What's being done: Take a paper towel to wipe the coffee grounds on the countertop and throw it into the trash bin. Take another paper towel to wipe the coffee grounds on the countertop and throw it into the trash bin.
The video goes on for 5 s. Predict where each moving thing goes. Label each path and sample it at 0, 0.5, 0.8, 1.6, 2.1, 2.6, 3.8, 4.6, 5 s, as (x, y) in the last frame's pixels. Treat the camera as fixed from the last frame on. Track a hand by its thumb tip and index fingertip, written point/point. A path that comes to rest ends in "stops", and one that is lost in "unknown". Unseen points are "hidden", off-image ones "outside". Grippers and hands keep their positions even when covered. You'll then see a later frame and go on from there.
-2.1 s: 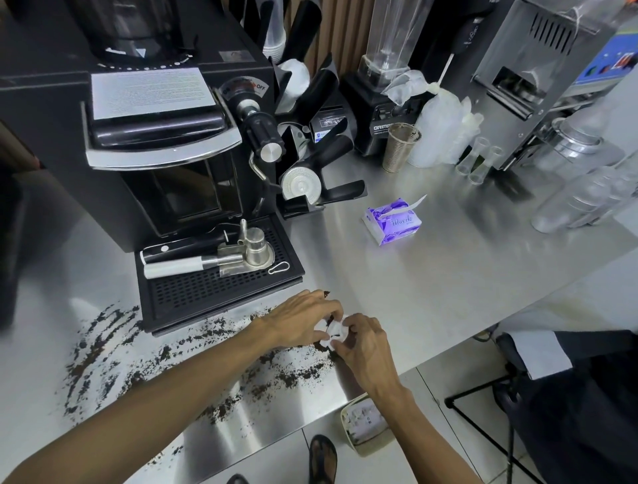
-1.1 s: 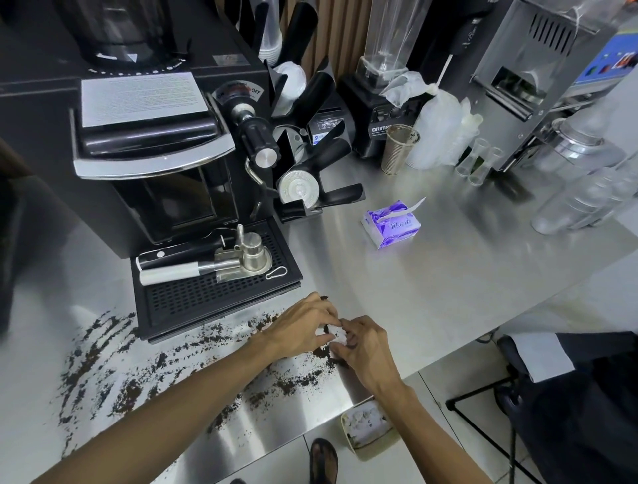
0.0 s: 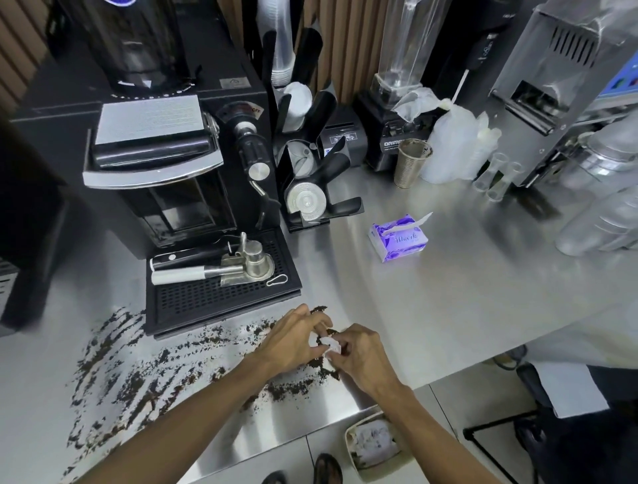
purple tissue pack: (399, 239) (399, 239) (399, 239) (399, 239) (399, 239) (399, 239) (399, 239) (387, 254) (387, 271)
white paper towel: (330, 343) (330, 342) (331, 342) (434, 389) (418, 433) (382, 438) (375, 437) stops
white paper towel: (410, 224) (410, 224) (410, 224) (410, 224) (410, 224) (410, 224) (410, 224) (395, 241) (397, 247)
left hand: (331, 350)/(333, 325) (326, 345)/(332, 324) (326, 343)/(329, 325) (433, 399)/(440, 384) (417, 441)/(422, 433) (377, 436)/(381, 431) (422, 322)/(405, 304) (391, 270)/(373, 239) (382, 288)/(368, 251)
right hand: (326, 352)/(327, 344) (325, 344)/(332, 330) (326, 341)/(332, 334) (436, 400)/(438, 384) (418, 443)/(417, 432) (392, 454)/(393, 438) (445, 333)/(445, 326) (403, 249)/(400, 233) (403, 234)/(399, 234)

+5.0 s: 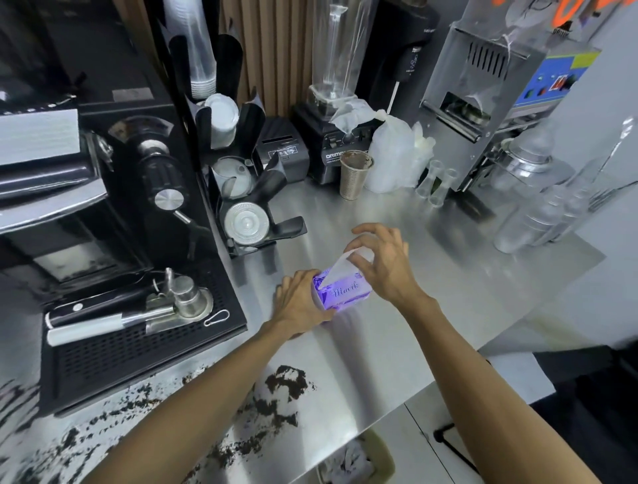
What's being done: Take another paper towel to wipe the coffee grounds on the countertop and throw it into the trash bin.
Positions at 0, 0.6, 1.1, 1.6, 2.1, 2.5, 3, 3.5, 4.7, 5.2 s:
white paper towel: (347, 265) (370, 273) (370, 339) (322, 355) (281, 355) (252, 340) (258, 350) (262, 333) (265, 353) (289, 367)
left hand: (336, 311)/(318, 271) (347, 301)/(333, 266) (338, 369)/(314, 340) (299, 394)/(298, 373) (223, 379)/(239, 369) (198, 360)/(199, 333) (207, 363)/(208, 355) (224, 350)/(227, 342) (220, 370)/(236, 355) (247, 356)/(260, 356)
right hand: (350, 253)/(346, 253) (387, 274)/(383, 264) (388, 341)/(380, 324) (362, 361)/(352, 333) (333, 342)/(309, 343) (283, 347)/(282, 319) (276, 361)/(279, 351) (284, 335)/(278, 326) (290, 350)/(280, 348) (313, 389)/(298, 379)

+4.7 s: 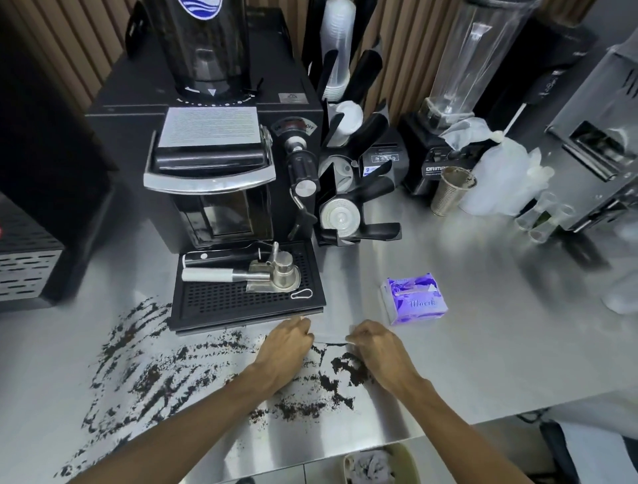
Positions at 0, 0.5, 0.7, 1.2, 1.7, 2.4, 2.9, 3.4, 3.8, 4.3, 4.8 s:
white paper towel: (332, 337) (350, 357) (378, 349) (337, 366) (339, 362) (316, 370) (298, 378) (285, 385) stops
left hand: (297, 339)/(310, 331) (319, 334)/(330, 338) (352, 329)/(360, 326) (324, 334)/(338, 337) (325, 329)/(327, 330) (297, 344)/(300, 347) (289, 359)/(278, 355) (279, 367)/(278, 361) (282, 372)/(291, 360) (277, 389)/(286, 368) (281, 389)/(290, 368)
right hand: (358, 341)/(349, 337) (374, 382)/(362, 369) (399, 380)/(395, 361) (337, 402)/(331, 399) (347, 393)/(343, 386) (323, 405)/(315, 407) (303, 413)/(300, 401) (292, 400)/(286, 407) (286, 390)/(291, 395) (288, 392)/(289, 401) (274, 392)/(293, 380)

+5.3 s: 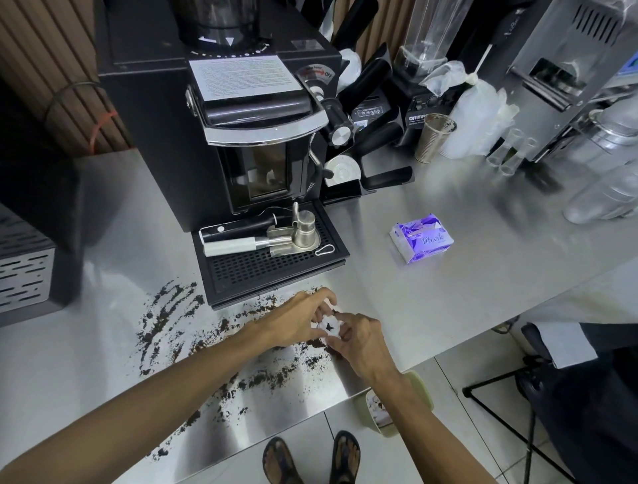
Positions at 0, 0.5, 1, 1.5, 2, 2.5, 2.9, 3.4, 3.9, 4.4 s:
white paper towel: (330, 325) (330, 328) (327, 326) (324, 326) (324, 325) (354, 321) (418, 347) (465, 392) (407, 399) (397, 398)
left hand: (331, 336)/(335, 304) (328, 330)/(332, 313) (328, 330)/(333, 304) (328, 332)/(330, 308) (325, 330)/(329, 310) (360, 328)/(365, 313) (440, 362)/(445, 346) (493, 411)/(496, 396) (414, 410)/(414, 403) (400, 411)/(399, 395)
right hand: (326, 336)/(333, 319) (326, 336)/(329, 319) (325, 334)/(329, 320) (324, 332)/(330, 328) (326, 331)/(334, 333) (362, 332)/(371, 333) (440, 365)/(444, 365) (494, 412)/(492, 406) (416, 410)/(414, 405) (413, 412)/(414, 405)

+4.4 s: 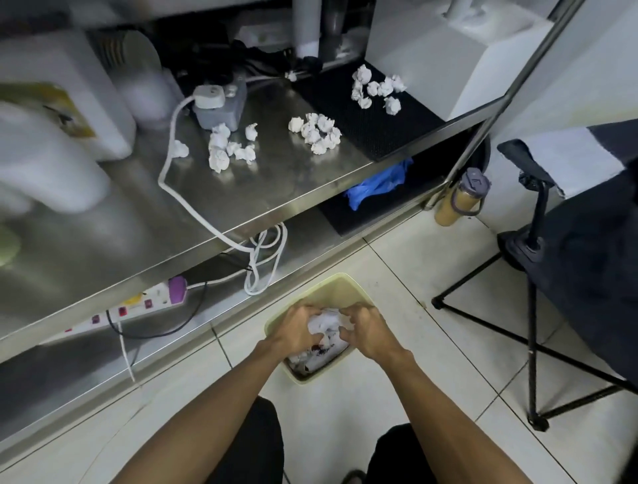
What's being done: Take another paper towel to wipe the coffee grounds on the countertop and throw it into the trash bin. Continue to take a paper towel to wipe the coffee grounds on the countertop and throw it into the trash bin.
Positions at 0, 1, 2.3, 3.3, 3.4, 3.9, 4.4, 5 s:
white paper towel: (328, 323) (319, 338) stops
right hand: (343, 331)/(345, 322) outside outside outside outside unknown

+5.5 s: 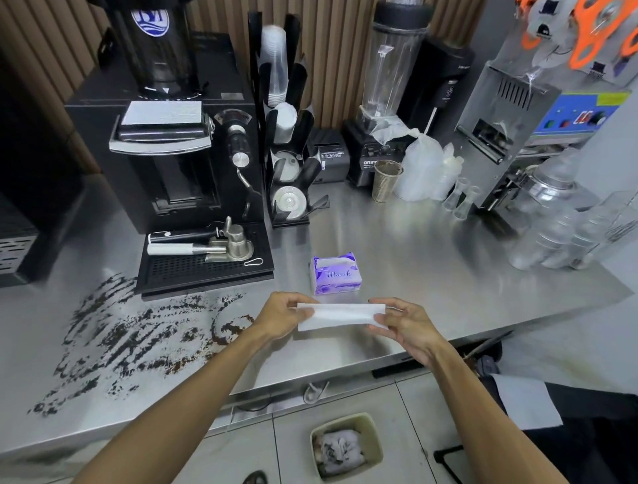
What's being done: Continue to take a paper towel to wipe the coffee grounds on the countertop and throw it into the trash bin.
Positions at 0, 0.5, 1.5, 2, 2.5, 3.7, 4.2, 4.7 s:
white paper towel: (341, 315) (340, 316) (289, 332) (279, 321) (264, 315) (239, 307) (119, 280) (94, 254)
left hand: (310, 314)/(315, 305) (324, 313)/(324, 306) (283, 311)/(287, 312) (268, 303)/(268, 306) (249, 287)/(255, 292) (218, 283)/(244, 274) (92, 285)/(93, 277) (70, 261)/(88, 257)
right hand: (374, 321)/(371, 305) (370, 319)/(373, 313) (286, 359)/(286, 362) (290, 353)/(290, 340) (275, 342)/(277, 335) (257, 317)/(256, 314) (147, 276)/(152, 273) (116, 238)/(115, 241)

